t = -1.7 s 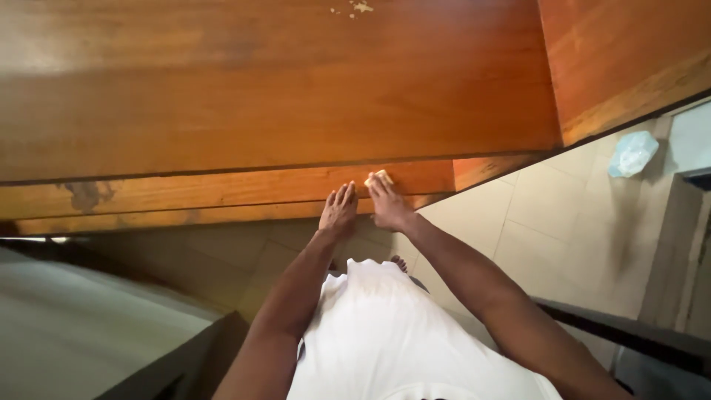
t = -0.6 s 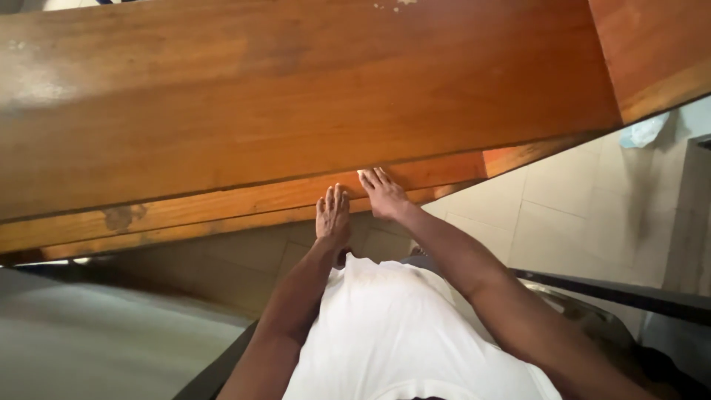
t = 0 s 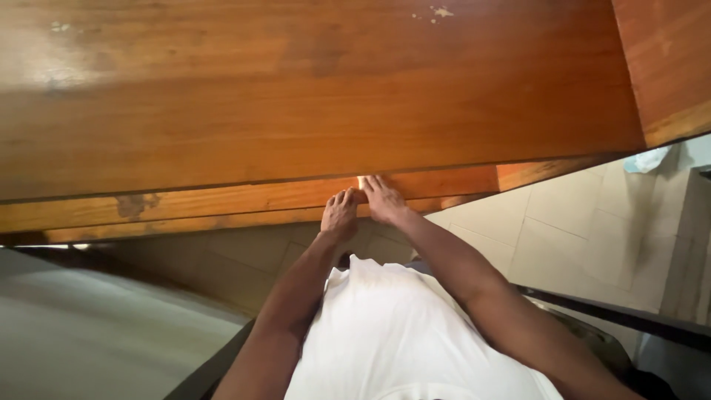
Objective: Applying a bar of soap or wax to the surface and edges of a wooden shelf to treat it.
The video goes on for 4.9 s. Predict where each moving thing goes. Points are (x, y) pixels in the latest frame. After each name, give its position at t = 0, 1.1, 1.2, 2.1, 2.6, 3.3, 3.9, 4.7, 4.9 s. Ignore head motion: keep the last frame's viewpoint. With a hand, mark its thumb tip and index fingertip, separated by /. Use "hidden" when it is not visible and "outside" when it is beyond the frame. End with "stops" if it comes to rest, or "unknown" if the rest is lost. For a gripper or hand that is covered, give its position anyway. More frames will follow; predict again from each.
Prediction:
pale yellow sponge-like bar: (366, 182) (359, 185) (366, 184) (406, 188) (396, 223) (506, 227) (574, 220) (564, 166) (566, 154)
left hand: (351, 217)/(356, 197) (344, 221)/(348, 188) (346, 223)/(353, 193) (362, 225)/(372, 209) (381, 233)/(390, 213) (501, 226)/(500, 219) (575, 218)/(560, 216) (561, 161)/(548, 167) (562, 150)/(550, 154)
right hand: (376, 206)/(361, 176) (368, 212)/(355, 189) (371, 210)/(361, 185) (400, 196)/(401, 187) (399, 223)/(402, 216) (518, 231)/(519, 222) (576, 232)/(587, 216) (578, 171)/(576, 164) (584, 157)/(579, 151)

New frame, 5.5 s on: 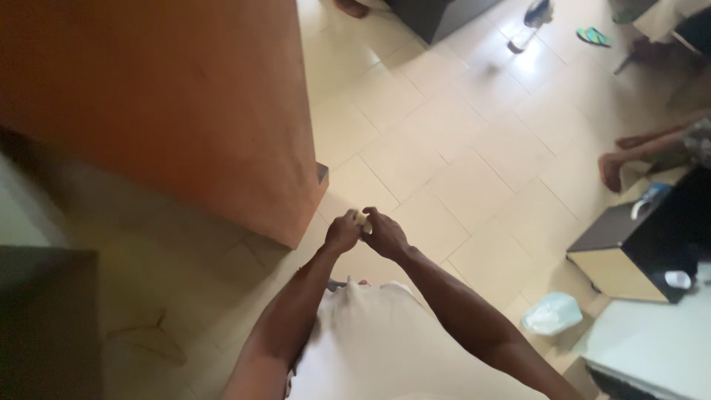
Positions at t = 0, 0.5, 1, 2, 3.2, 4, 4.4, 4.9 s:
pale yellow sponge-like bar: (362, 220) (323, 184) (311, 137) (190, 118) (145, 90) (131, 93) (130, 78) (159, 67)
left hand: (360, 221)/(357, 214) (324, 187)/(317, 172) (309, 163)/(309, 134) (203, 157)/(186, 134) (163, 121)/(133, 109) (121, 137)/(77, 134) (131, 130)/(83, 117) (160, 120)/(117, 99)
right hand: (359, 234)/(365, 212) (325, 199)/(327, 184) (310, 156)/(315, 138) (209, 149)/(201, 135) (173, 145)/(139, 112) (178, 156)/(124, 120) (174, 142)/(127, 99) (189, 139)/(153, 80)

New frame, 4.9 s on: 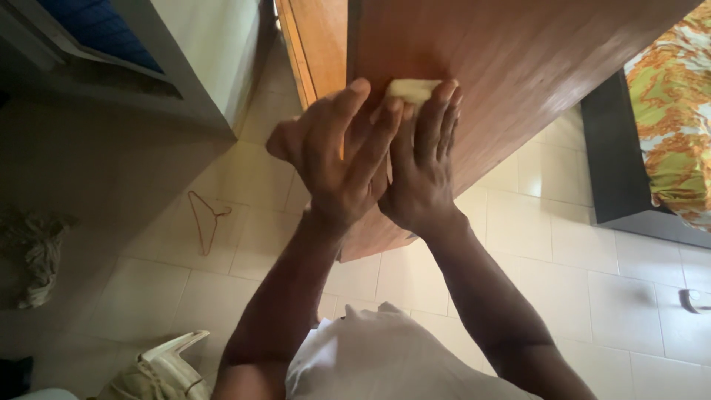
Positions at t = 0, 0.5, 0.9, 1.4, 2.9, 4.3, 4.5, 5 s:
pale yellow sponge-like bar: (418, 92) (425, 83) (399, 110) (376, 123) (400, 119) (432, 87) (435, 103) (441, 102)
left hand: (396, 126)/(394, 99) (406, 108)/(397, 88) (374, 132)/(375, 116) (356, 144)/(355, 123) (367, 123)/(340, 75) (374, 116)/(328, 77) (395, 121)/(391, 95) (408, 118)/(417, 96)
right hand: (385, 142)/(409, 98) (387, 136)/(417, 89) (373, 158)/(392, 114) (361, 163)/(364, 128) (368, 173)/(388, 128) (404, 144)/(434, 90) (414, 150)/(429, 106) (429, 130)/(423, 108)

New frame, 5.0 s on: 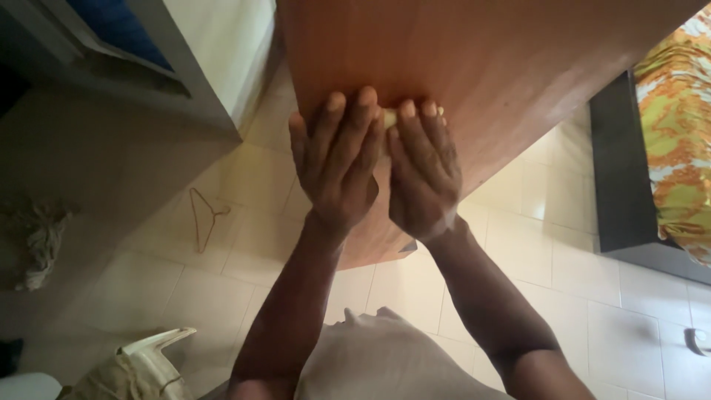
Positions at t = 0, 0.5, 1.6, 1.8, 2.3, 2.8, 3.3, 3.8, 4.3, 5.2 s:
pale yellow sponge-like bar: (409, 119) (416, 110) (441, 101) (457, 80) (470, 87) (495, 104) (493, 118) (554, 95) (572, 70) (593, 22)
left hand: (374, 133)/(382, 111) (365, 136)/(382, 105) (367, 138)/(377, 106) (365, 134)/(376, 104) (390, 139)/(394, 101) (438, 137)/(458, 97) (444, 149)/(462, 110) (442, 151)/(466, 111) (503, 135)/(525, 97) (475, 129)/(498, 87)
right hand: (396, 147)/(391, 124) (408, 124)/(405, 112) (430, 113)/(427, 98) (449, 104)/(445, 81) (470, 109)/(465, 90) (490, 125)/(486, 109) (488, 138)/(491, 115) (522, 116)/(539, 93) (553, 92)/(563, 75) (589, 50)/(587, 24)

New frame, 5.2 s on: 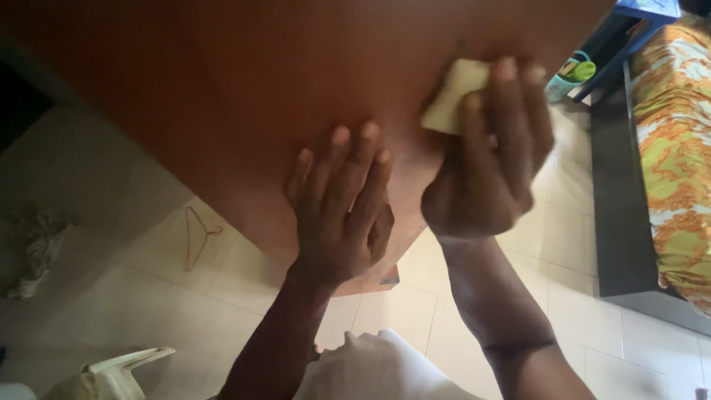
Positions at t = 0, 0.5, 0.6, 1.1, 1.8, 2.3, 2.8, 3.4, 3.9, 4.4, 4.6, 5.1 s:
pale yellow sponge-like bar: (467, 97) (398, 117) (396, 121) (333, 115) (256, 134) (230, 159) (235, 168) (382, 162) (434, 158) (468, 126) (464, 142) (482, 132)
left hand: (373, 188)/(383, 152) (344, 181)/(357, 146) (345, 184)/(354, 147) (304, 181)/(306, 148) (231, 196)/(232, 164) (213, 216)/(209, 186) (221, 223)/(219, 202) (351, 209)/(361, 187) (406, 213)/(418, 183) (379, 205)/(394, 182) (357, 197)/(363, 172) (398, 183)/(412, 162)
right hand: (467, 122)/(460, 98) (405, 140)/(403, 118) (406, 139)/(400, 124) (319, 135)/(321, 118) (240, 170)/(247, 149) (220, 188)/(220, 169) (234, 197)/(226, 186) (365, 185)/(366, 177) (420, 177)/(426, 167) (457, 140)/(462, 128) (453, 156)/(458, 145) (478, 139)/(483, 129)

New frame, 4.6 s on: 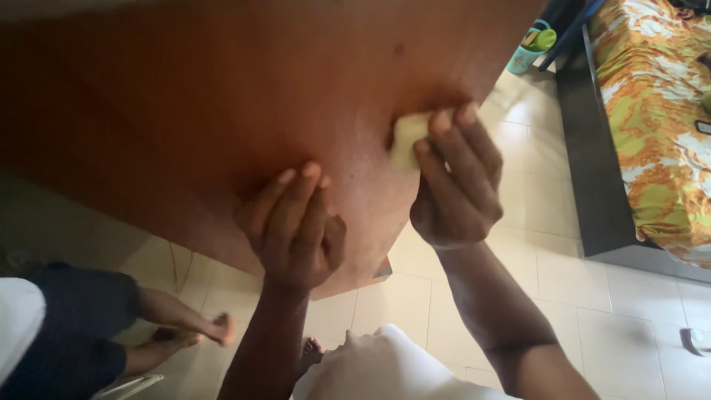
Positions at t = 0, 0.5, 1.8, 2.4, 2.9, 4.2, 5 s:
pale yellow sponge-like bar: (422, 139) (439, 126) (448, 141) (402, 179) (411, 193) (422, 186) (431, 179)
left hand: (323, 207)/(325, 182) (363, 187)/(374, 164) (358, 196)/(374, 161) (365, 191)/(370, 176) (367, 201)/(377, 170) (381, 205)/(394, 177) (384, 212)/(398, 176)
right hand: (413, 154)/(417, 143) (436, 134)/(439, 123) (422, 158)/(452, 141) (401, 183)/(405, 178) (411, 196)/(412, 190) (406, 195)/(425, 185) (422, 187)/(427, 177)

